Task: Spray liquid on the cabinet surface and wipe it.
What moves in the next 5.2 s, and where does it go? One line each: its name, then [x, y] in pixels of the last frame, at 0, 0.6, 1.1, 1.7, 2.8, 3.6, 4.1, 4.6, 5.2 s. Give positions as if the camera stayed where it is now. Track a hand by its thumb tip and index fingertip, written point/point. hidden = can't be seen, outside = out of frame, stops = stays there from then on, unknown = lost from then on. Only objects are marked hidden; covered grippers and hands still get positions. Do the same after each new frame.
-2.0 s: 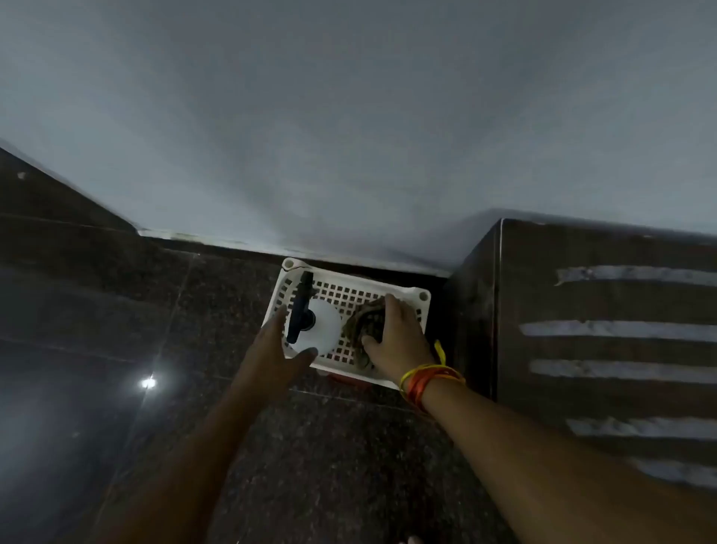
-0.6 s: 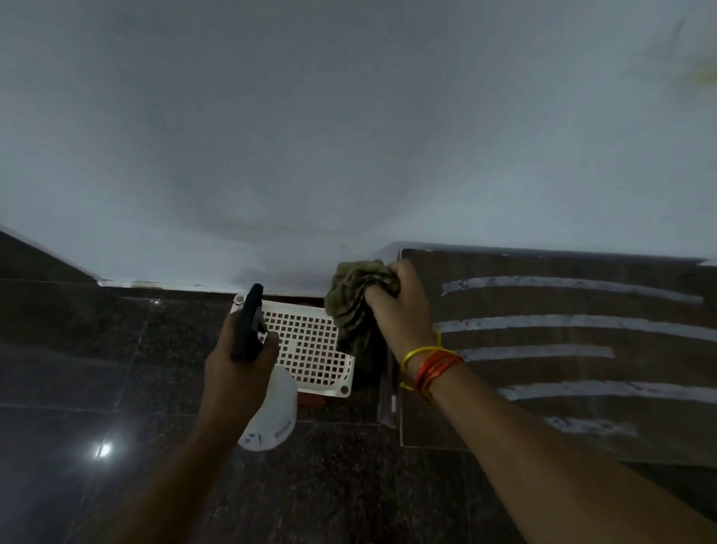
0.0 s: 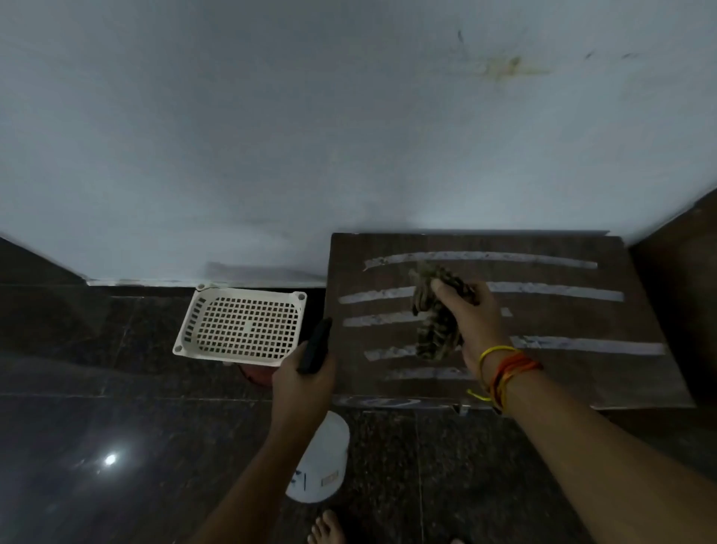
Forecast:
white spray bottle with black trigger: [320, 451] [351, 476] [355, 493] outside [302, 533] [319, 407] [293, 360] [286, 425] [308, 538]
olive checked cloth: [439, 311] [460, 345] [467, 335] [454, 353] [502, 397] [525, 346] [495, 325] [453, 323] [466, 356]
left hand: [331, 353]/[335, 361] [357, 363]/[362, 370] [370, 374]/[374, 390] [337, 423]/[342, 439] [410, 449]/[395, 457] [419, 347]/[404, 350] [382, 293]/[371, 311] [328, 316]/[324, 343] [351, 411]/[350, 432]
right hand: [434, 283]/[446, 289] [456, 324]/[459, 315] [465, 326]/[487, 301] [449, 341]/[461, 321] [503, 389]/[515, 361] [523, 341]/[538, 314] [496, 322]/[510, 298] [453, 321]/[465, 296] [466, 351]/[479, 321]

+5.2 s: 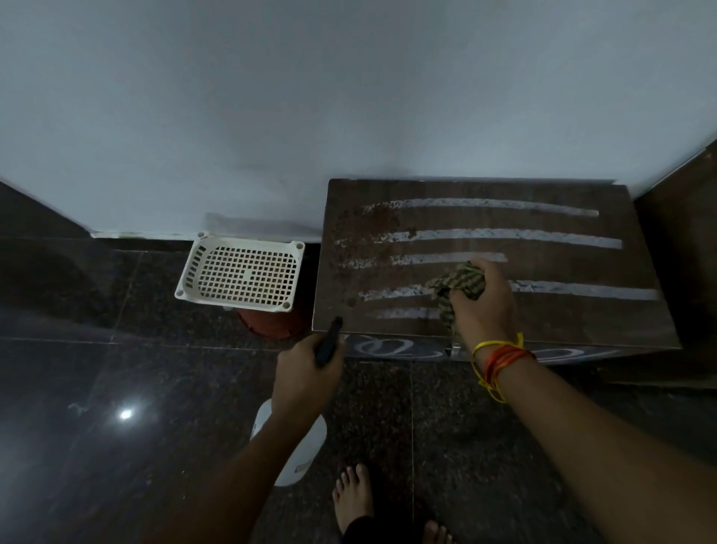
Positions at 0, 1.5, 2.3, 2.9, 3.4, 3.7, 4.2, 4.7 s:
white spray bottle with black trigger: [298, 444] [291, 351] [300, 351] [283, 348] [264, 341] [262, 336] [266, 319] [277, 284]
olive checked cloth: [456, 289] [386, 287] [376, 281] [355, 275] [346, 276] [339, 307] [342, 281] [342, 249]
left hand: [341, 338]/[339, 357] [308, 267]/[311, 289] [306, 261]/[311, 277] [295, 261]/[297, 275] [276, 255]/[277, 272] [272, 251]/[277, 272] [277, 236]/[280, 255] [285, 207]/[288, 223]
right hand: [456, 285]/[471, 257] [363, 299]/[378, 276] [354, 290]/[361, 263] [337, 286]/[341, 259] [328, 286]/[334, 263] [317, 325]/[327, 303] [322, 296]/[333, 273] [322, 261]/[333, 238]

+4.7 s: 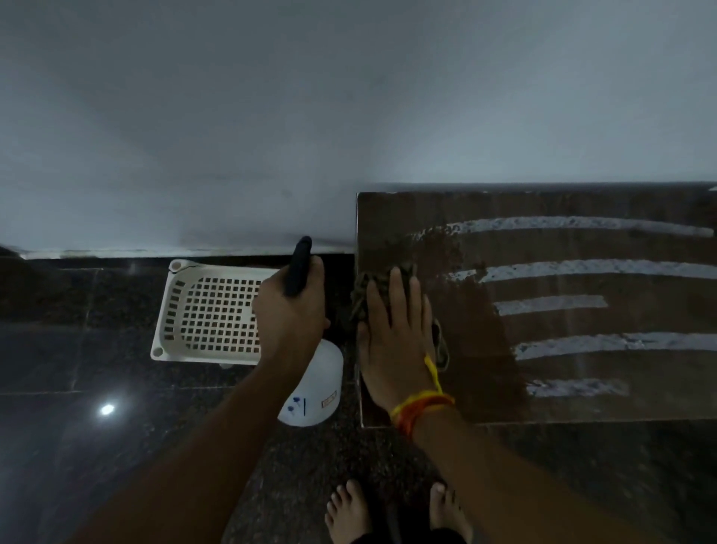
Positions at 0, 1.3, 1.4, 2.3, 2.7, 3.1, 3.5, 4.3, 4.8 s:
white spray bottle with black trigger: [316, 384] [324, 348] [328, 352] [349, 384] [350, 431] [350, 461] [379, 474] [492, 472] [492, 449]
olive checked cloth: [391, 303] [385, 213] [385, 205] [445, 228] [451, 319] [447, 362] [487, 370] [510, 341] [515, 338]
left hand: [313, 256]/[321, 282] [322, 226]/[331, 257] [325, 227]/[332, 259] [347, 248]/[356, 278] [347, 282]/[357, 313] [348, 308]/[357, 343] [380, 313]/[390, 349] [474, 309]/[484, 338] [476, 288]/[485, 315]
right hand: [366, 322]/[375, 284] [362, 226]/[372, 194] [363, 217]/[373, 186] [426, 244]/[433, 215] [426, 337]/[435, 305] [422, 383]/[431, 345] [465, 391]/[474, 355] [488, 362]/[494, 324] [491, 362]/[499, 323]

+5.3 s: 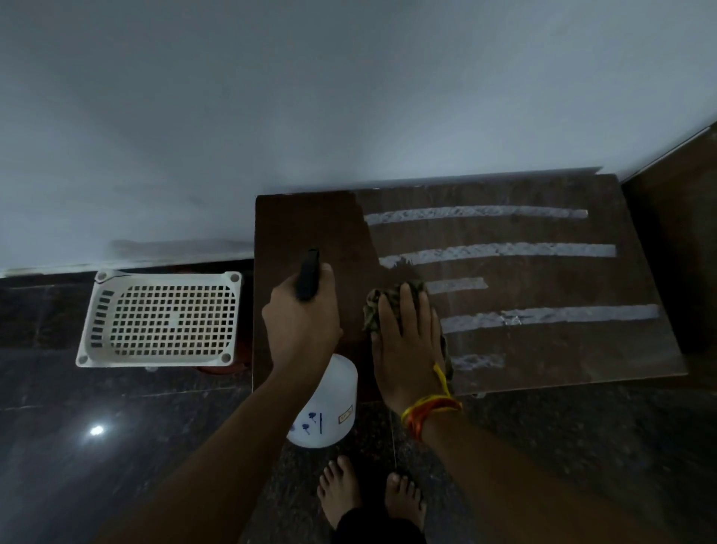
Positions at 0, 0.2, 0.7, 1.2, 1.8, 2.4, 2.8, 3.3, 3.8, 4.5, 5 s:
white spray bottle with black trigger: [328, 400] [325, 386] [324, 355] [317, 335] [315, 337] [320, 344] [349, 376] [395, 438] [393, 459] [407, 465] [420, 454]
olive checked cloth: [401, 313] [393, 268] [389, 245] [386, 228] [379, 197] [407, 223] [413, 225] [425, 285] [423, 315] [458, 346] [460, 327]
left hand: [322, 260]/[330, 289] [322, 251]/[329, 273] [326, 224]/[333, 247] [320, 211]/[327, 234] [320, 215]/[327, 237] [326, 216]/[333, 239] [352, 240]/[356, 262] [381, 295]/[389, 314] [385, 309]/[393, 331] [401, 317]/[407, 337] [412, 300]/[420, 325]
right hand: [378, 332]/[386, 298] [370, 282]/[380, 251] [367, 261]/[377, 231] [365, 240]/[374, 213] [358, 209]/[367, 184] [386, 241]/[397, 214] [392, 240]/[402, 210] [404, 304]/[412, 269] [398, 333]/[408, 297] [435, 369]/[442, 331] [438, 344]/[445, 309]

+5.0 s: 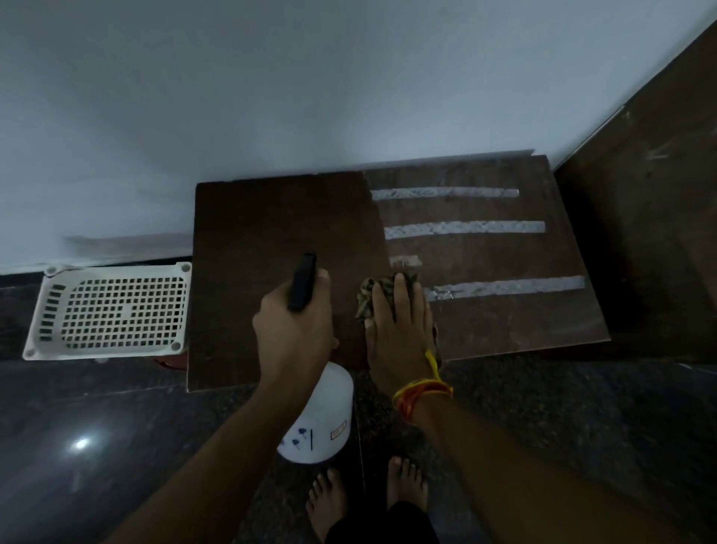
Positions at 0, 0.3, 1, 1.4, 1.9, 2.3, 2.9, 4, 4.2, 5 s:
white spray bottle with black trigger: [322, 412] [328, 398] [336, 319] [338, 316] [328, 322] [336, 340] [342, 382] [356, 372] [360, 381] [343, 400]
olive checked cloth: [393, 303] [389, 263] [386, 241] [382, 216] [375, 194] [380, 202] [391, 310] [583, 259] [593, 257] [597, 261]
left hand: [319, 267]/[326, 290] [326, 263]/[331, 285] [323, 198]/[330, 214] [323, 198]/[329, 217] [313, 204]/[320, 221] [320, 216]/[327, 235] [337, 237]/[344, 262] [477, 337]/[460, 327] [487, 355]/[471, 348] [475, 382]/[455, 370]
right hand: [372, 319]/[380, 286] [370, 280]/[378, 249] [368, 259]/[375, 228] [364, 235]/[370, 205] [358, 209]/[364, 180] [362, 218]/[366, 189] [367, 335]/[374, 298] [589, 269]/[600, 247] [599, 265]/[611, 241] [606, 267]/[619, 244]

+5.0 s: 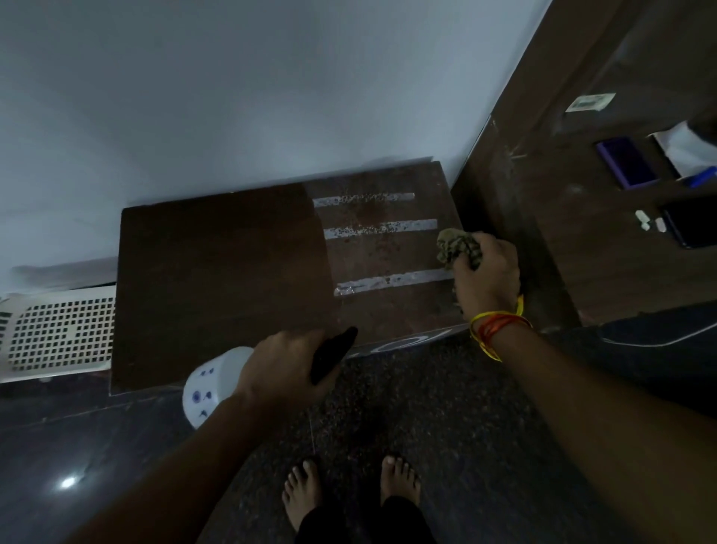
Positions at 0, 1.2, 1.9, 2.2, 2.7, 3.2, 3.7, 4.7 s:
white spray bottle with black trigger: [220, 382] [195, 399] [284, 407] [292, 382] [293, 346] [287, 335] [277, 316] [264, 273]
olive checked cloth: [458, 249] [451, 245] [378, 292] [360, 303] [354, 304] [349, 291] [344, 267] [329, 239]
left hand: [342, 359]/[331, 352] [323, 372]/[317, 361] [314, 301]/[312, 322] [302, 274]/[304, 300] [281, 239]/[288, 263] [271, 229]/[280, 251] [263, 216]/[271, 234] [259, 181]/[264, 195]
right hand: [463, 254]/[475, 233] [458, 248]/[466, 227] [380, 295]/[390, 273] [347, 320]/[354, 289] [340, 329]/[351, 298] [336, 315]/[347, 285] [331, 290]/[342, 261] [318, 257]/[330, 235]

